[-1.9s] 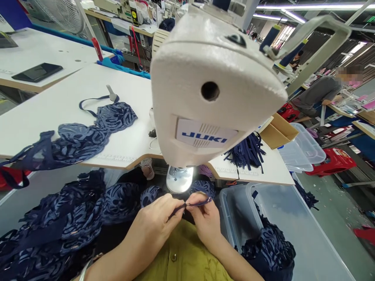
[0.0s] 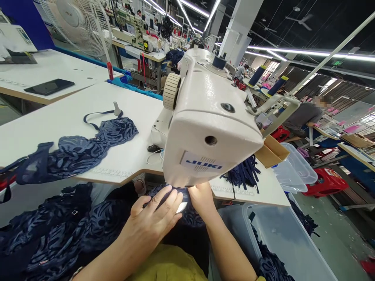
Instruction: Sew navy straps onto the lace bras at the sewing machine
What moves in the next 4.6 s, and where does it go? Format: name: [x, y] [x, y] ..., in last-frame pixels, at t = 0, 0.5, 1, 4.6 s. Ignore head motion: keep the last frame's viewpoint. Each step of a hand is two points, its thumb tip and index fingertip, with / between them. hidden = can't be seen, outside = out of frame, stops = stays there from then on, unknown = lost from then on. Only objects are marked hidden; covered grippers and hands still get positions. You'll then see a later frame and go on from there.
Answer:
navy lace bra: [176, 205] [183, 207] [186, 208] [177, 230]

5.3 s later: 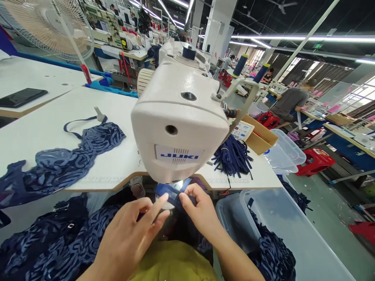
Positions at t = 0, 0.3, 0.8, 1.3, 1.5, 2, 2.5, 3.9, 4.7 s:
navy lace bra: [179, 211] [181, 212] [182, 213] [182, 213] [182, 212] [181, 213] [182, 214] [180, 222] [173, 217]
left hand: [164, 216]/[170, 196] [164, 209]/[176, 197] [162, 211]/[172, 193] [162, 212]/[173, 192] [162, 212]/[173, 192] [162, 211]/[170, 191] [163, 211]/[171, 191] [159, 216]/[174, 198] [144, 217]/[152, 198]
right hand: [181, 197]/[183, 202] [184, 188]/[184, 183] [183, 182]/[177, 188] [183, 181]/[179, 189] [184, 181]/[179, 188] [183, 182]/[180, 190] [184, 182]/[180, 181] [185, 181]/[184, 180] [185, 182]/[183, 189]

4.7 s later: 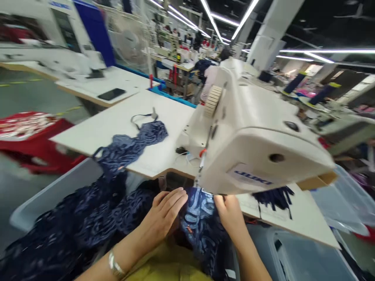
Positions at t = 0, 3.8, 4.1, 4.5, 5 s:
navy lace bra: hidden hidden [215, 220] [208, 224] [210, 222]
navy bra strap: hidden [264, 201] [252, 208] [236, 194] [245, 193]
right hand: [217, 192]/[213, 198] [268, 203]/[265, 209] [238, 216]/[232, 215] [218, 198]/[221, 188] [214, 194]/[217, 202]

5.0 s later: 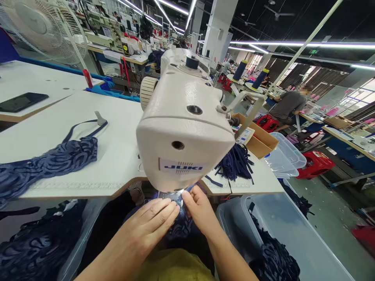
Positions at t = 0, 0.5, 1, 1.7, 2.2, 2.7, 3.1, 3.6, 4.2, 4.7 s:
navy lace bra: [180, 222] [180, 220] [182, 218] [186, 211] stops
left hand: [162, 224]/[181, 213] [165, 227]/[181, 215] [165, 224]/[184, 212] [178, 217]/[184, 200] [181, 210]/[182, 196] [180, 212]/[184, 195] [180, 212]/[179, 195] [178, 213]/[180, 199] [179, 209]/[182, 197] [180, 210]/[182, 197]
right hand: [182, 191]/[187, 199] [181, 191]/[185, 196] [182, 191]/[182, 193] [181, 182]/[171, 178] [181, 179]/[172, 171] [179, 178]/[173, 170] [180, 182]/[170, 178] [179, 181]/[169, 179] [180, 176]/[172, 170] [181, 179]/[172, 173]

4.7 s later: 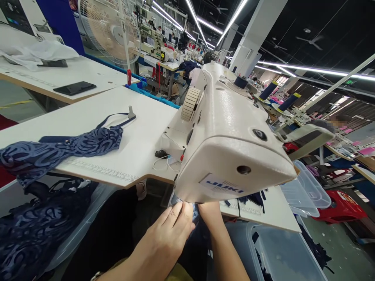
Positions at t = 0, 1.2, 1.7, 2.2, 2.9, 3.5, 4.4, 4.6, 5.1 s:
navy lace bra: [197, 223] [169, 233] [158, 225] [187, 242] [184, 250] [183, 258] [178, 252] [181, 256] [182, 257]
navy bra strap: [226, 203] [224, 201] [249, 216] [209, 219] [183, 235] [188, 237] [200, 226] [206, 233] [209, 244]
left hand: [190, 221]/[194, 207] [131, 221]/[124, 239] unknown
right hand: [195, 187]/[187, 178] [194, 185]/[190, 176] [290, 207]/[292, 213] [212, 213]/[206, 210] [182, 249]/[176, 255] [191, 230]/[190, 235] [190, 254]/[190, 229] [192, 237]/[191, 239] [195, 240]/[192, 249]

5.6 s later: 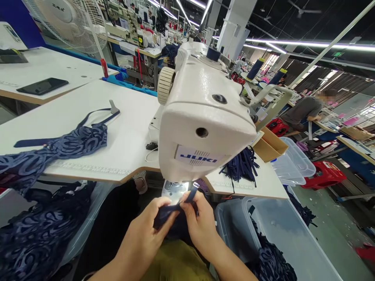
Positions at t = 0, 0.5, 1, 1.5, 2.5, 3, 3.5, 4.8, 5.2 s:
navy lace bra: [176, 222] [181, 210] [187, 207] [189, 208] [186, 208] [196, 207] [187, 239] [178, 222] [167, 240]
navy bra strap: [191, 196] [181, 191] [185, 189] [184, 188] [184, 190] [186, 190] hidden hidden hidden
left hand: [175, 214]/[170, 205] [168, 216]/[183, 204] [174, 210]/[184, 196] [179, 206]/[186, 195] [178, 204]/[181, 190] [180, 207]/[184, 200] [135, 226]/[146, 230] [173, 221]/[178, 216] [172, 232]/[175, 216]
right hand: [185, 202]/[181, 202] [183, 192]/[186, 189] [190, 178]/[187, 180] unknown

